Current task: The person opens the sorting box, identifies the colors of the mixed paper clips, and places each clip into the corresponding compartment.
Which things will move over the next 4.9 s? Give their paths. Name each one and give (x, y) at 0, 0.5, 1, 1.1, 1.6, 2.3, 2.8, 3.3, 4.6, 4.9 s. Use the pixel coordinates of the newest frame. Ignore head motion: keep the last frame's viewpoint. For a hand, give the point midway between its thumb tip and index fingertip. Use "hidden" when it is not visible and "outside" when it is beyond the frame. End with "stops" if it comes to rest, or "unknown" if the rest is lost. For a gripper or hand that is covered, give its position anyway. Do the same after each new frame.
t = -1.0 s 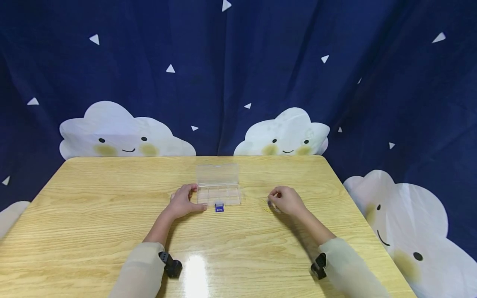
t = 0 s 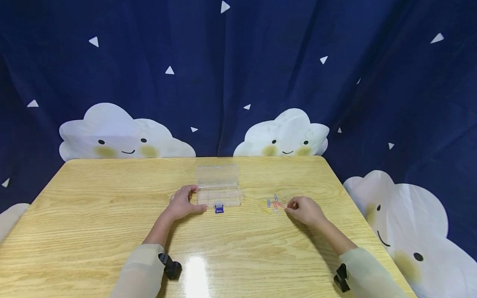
white paper clip: (285, 209) (285, 209) (283, 205) (281, 204) (276, 203) (270, 202) (263, 201) (255, 199) (234, 196) (227, 196)
right hand: (289, 209) (290, 209) (289, 206) (287, 205) (282, 204) (275, 203) (268, 201) (260, 199) (240, 197) (234, 197)

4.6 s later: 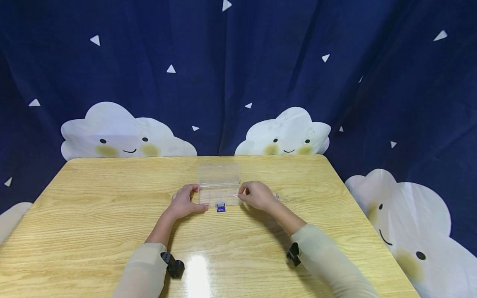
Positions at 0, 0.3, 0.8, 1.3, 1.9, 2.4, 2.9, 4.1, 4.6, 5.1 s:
white paper clip: (236, 195) (229, 195) (221, 196) (215, 196) stops
right hand: (241, 196) (235, 196) (227, 196) (221, 197) (217, 198) (224, 195) (236, 193) (269, 196) (283, 201) (285, 205)

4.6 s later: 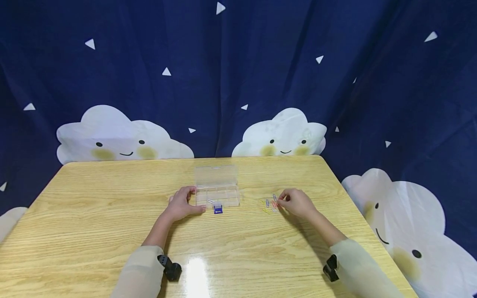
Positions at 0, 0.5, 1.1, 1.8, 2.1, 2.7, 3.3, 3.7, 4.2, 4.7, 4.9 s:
white paper clip: (274, 210) (274, 210) (274, 210) (274, 210) (274, 210) (274, 210) (274, 210) (274, 210) (272, 209) (260, 205) (254, 202)
right hand: (280, 202) (282, 205) (282, 206) (278, 201) (272, 201) (280, 202) (282, 204) (279, 210) (277, 210) (264, 205) (259, 202)

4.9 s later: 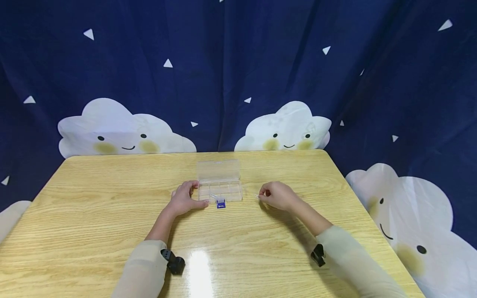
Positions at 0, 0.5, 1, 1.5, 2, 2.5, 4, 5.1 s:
white paper clip: (257, 197) (243, 194) (231, 193) (221, 193) (214, 193) (212, 195) hidden hidden
right hand: (262, 198) (247, 195) (236, 193) (226, 193) (220, 193) (217, 194) (256, 190) (284, 198)

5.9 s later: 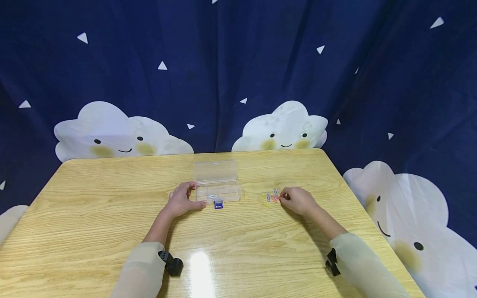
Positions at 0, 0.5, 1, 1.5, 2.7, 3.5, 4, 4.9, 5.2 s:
pink paper clip: (279, 199) (279, 198) (276, 194) (266, 191) (242, 189) (227, 190) (223, 189) (222, 195) (221, 196)
right hand: (283, 199) (284, 198) (279, 195) (270, 192) (246, 191) (233, 191) (228, 191) (227, 192) (234, 190)

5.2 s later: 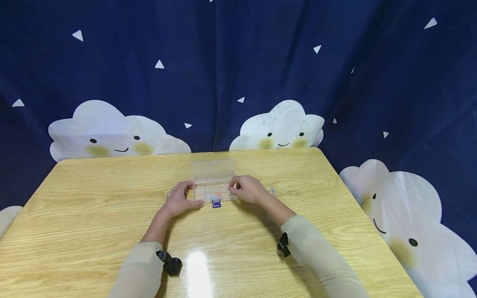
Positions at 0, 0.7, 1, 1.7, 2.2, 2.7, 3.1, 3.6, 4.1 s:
pink paper clip: hidden hidden hidden (272, 198) (272, 198) (271, 198) (270, 196) (263, 193) (253, 190)
right hand: (232, 189) (251, 188) (260, 190) (276, 197) (277, 200) (275, 201) (275, 199) (267, 195) (257, 193)

